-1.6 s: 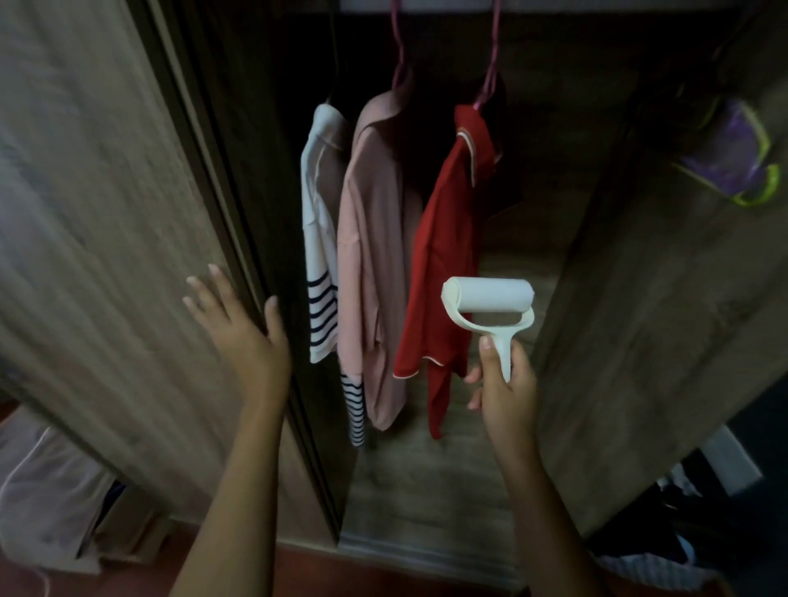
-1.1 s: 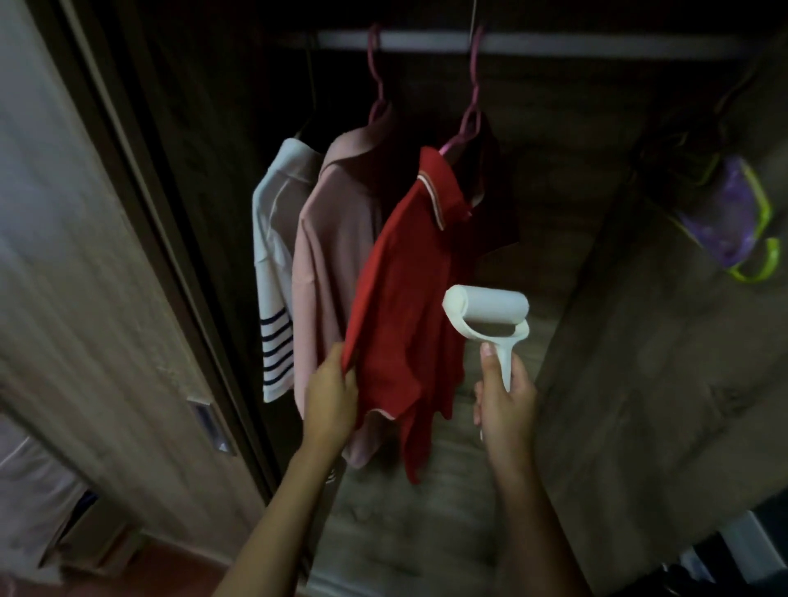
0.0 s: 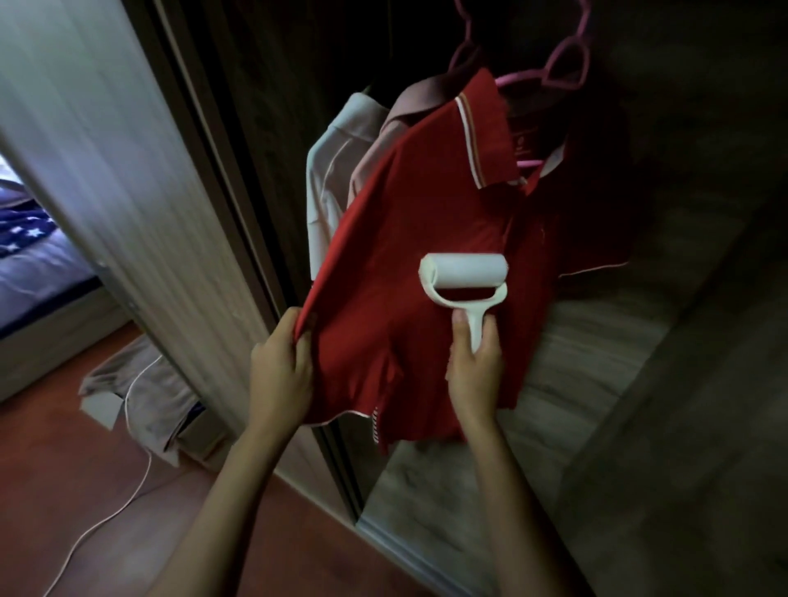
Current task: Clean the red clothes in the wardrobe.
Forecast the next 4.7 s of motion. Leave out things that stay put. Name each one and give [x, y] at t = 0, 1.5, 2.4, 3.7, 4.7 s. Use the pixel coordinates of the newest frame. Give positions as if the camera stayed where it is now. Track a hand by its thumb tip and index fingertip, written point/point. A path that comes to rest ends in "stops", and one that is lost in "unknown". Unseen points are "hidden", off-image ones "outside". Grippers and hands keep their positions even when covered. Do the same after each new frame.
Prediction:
white lint roller: [465, 286] [434, 351] [495, 272] [556, 197] [492, 321]
red polo shirt with white trim: [437, 259] [423, 266] [420, 267] [422, 280] [440, 262]
left hand: [303, 322]/[312, 338] [268, 320]/[281, 315] [276, 316]/[287, 300] [339, 414]/[363, 289] [353, 320]/[328, 249]
right hand: [459, 314]/[452, 326] [449, 379]/[447, 375] [498, 309]/[499, 301] [549, 240]/[564, 231] [486, 354]/[496, 349]

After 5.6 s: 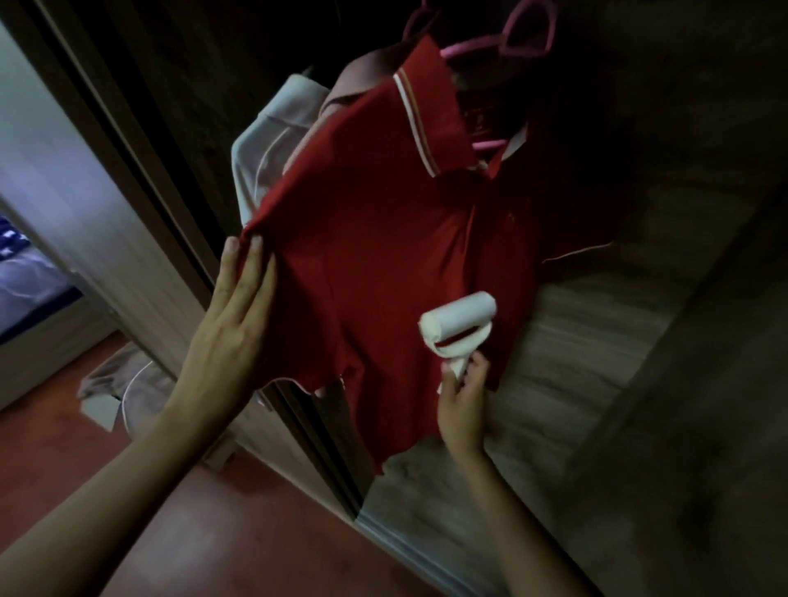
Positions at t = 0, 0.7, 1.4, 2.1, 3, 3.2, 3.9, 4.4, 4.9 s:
white lint roller: [458, 330] [475, 350] [488, 384] [577, 514] hidden hidden hidden hidden hidden
red polo shirt with white trim: [412, 246] [425, 260] [449, 288] [462, 43] stops
left hand: [298, 367]/[264, 252] [308, 379]/[274, 274] [353, 401]/[335, 307] [408, 495]/[442, 449] unknown
right hand: [448, 366]/[461, 351] [472, 389]/[488, 376] [490, 429]/[499, 418] outside/[566, 596] unknown

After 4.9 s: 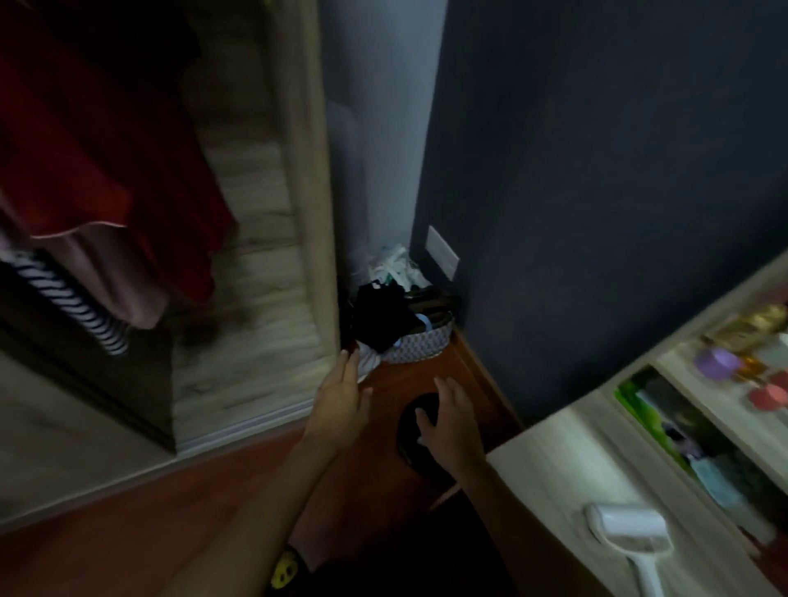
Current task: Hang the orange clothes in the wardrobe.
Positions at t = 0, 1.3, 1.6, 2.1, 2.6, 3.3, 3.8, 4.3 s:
left hand: [367, 387]/[352, 350] outside outside outside outside outside unknown
right hand: [420, 403]/[440, 374] outside outside outside outside outside unknown

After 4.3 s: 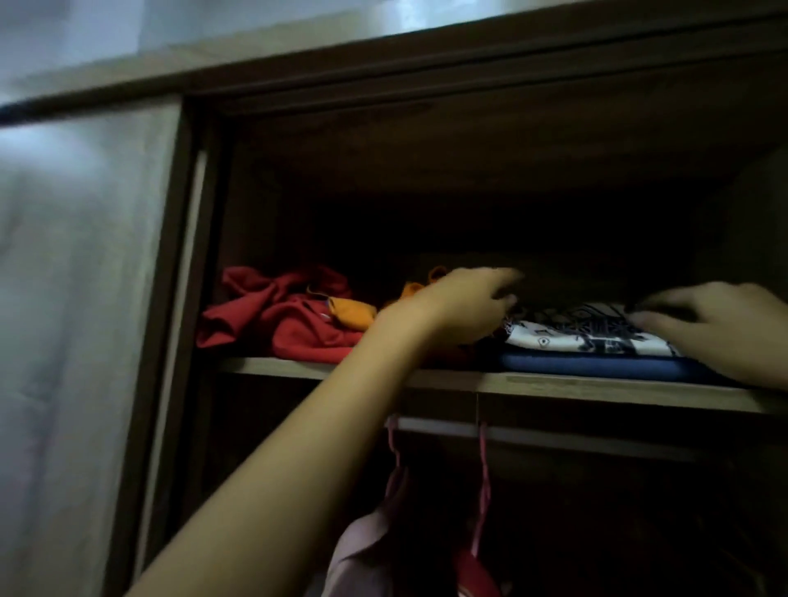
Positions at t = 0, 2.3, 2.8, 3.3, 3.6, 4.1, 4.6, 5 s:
orange shirt: [367, 310] hidden outside outside outside hidden outside hidden

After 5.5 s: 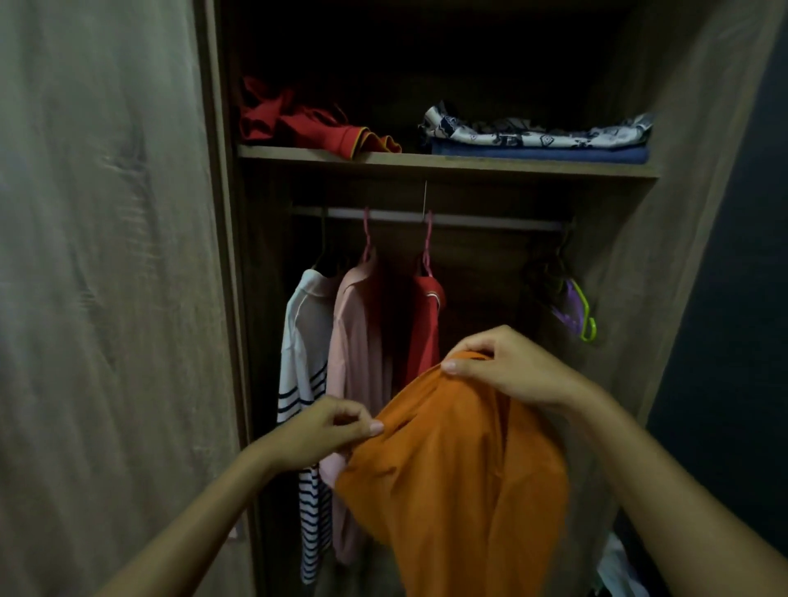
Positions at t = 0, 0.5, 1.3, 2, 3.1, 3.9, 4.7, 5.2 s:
orange shirt: [462, 474] [418, 471] [405, 376] [429, 365] [392, 449] [370, 484] [417, 489] [421, 494]
purple plastic hanger: [570, 308] [570, 308] [549, 308] [533, 308] [546, 385] [590, 351] [462, 383] [439, 371]
left hand: [386, 424]/[377, 445] [385, 376]/[375, 390] [427, 305]/[433, 319] [438, 305]/[445, 312] [404, 328]/[398, 352] [400, 344]/[389, 366] [378, 345]/[385, 379] [413, 317]/[398, 335]
right hand: [440, 361]/[436, 370] [497, 338]/[491, 348] [554, 293]/[557, 279] [530, 275]/[532, 280] [478, 323]/[474, 339] [491, 308]/[507, 336] [498, 351]/[488, 375] [429, 368]/[437, 388]

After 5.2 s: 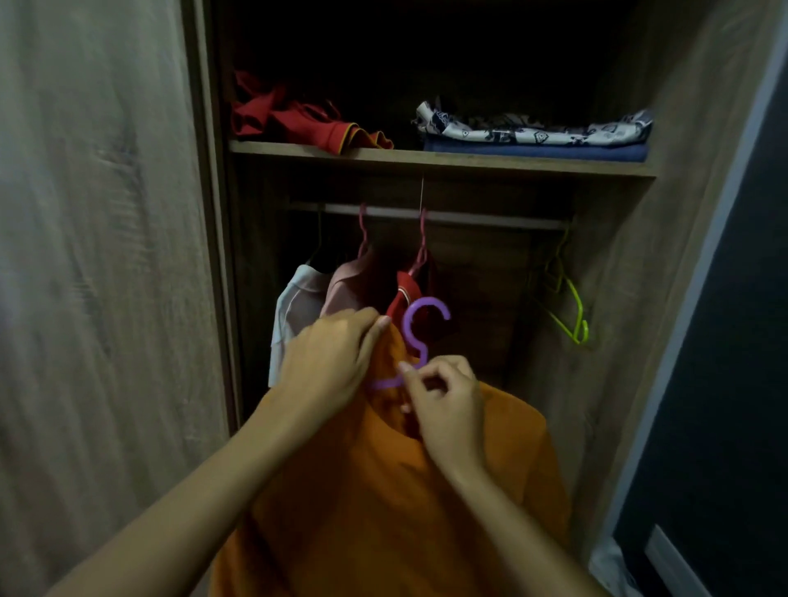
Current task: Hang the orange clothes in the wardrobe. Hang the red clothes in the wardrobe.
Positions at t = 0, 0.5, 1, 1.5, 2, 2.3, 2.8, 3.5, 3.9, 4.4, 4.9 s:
orange shirt: [388, 492] [410, 483] [423, 472] [431, 449] [456, 389] [463, 343] [452, 331] [456, 360] [457, 323] stops
purple plastic hanger: [416, 369] [451, 364] [439, 349] [465, 348] [478, 307] [477, 232] [463, 229] [460, 229] [460, 225] hidden hidden
red garment with yellow trim: [295, 121] [295, 121] [295, 121] [295, 121] [295, 121] [295, 121] [295, 121] [295, 121] [295, 121] [313, 122] [308, 113]
left hand: [386, 314]/[374, 333] [355, 383]/[350, 352] [399, 375]/[397, 382] [431, 385]/[428, 391] [405, 299]/[412, 270] [383, 133]/[376, 77] [376, 152]/[362, 113] [372, 161]/[356, 118] [370, 166]/[354, 122] [327, 120]/[311, 85] [321, 129]/[315, 128]
right hand: [407, 367]/[414, 387] [439, 349]/[443, 363] [422, 345]/[428, 360] [421, 363]/[444, 356] [460, 334]/[458, 312] [457, 262]/[452, 257] [457, 248]/[452, 255] [454, 284]/[456, 264] [461, 283]/[469, 236] [388, 122]/[368, 108] [343, 133]/[337, 115]

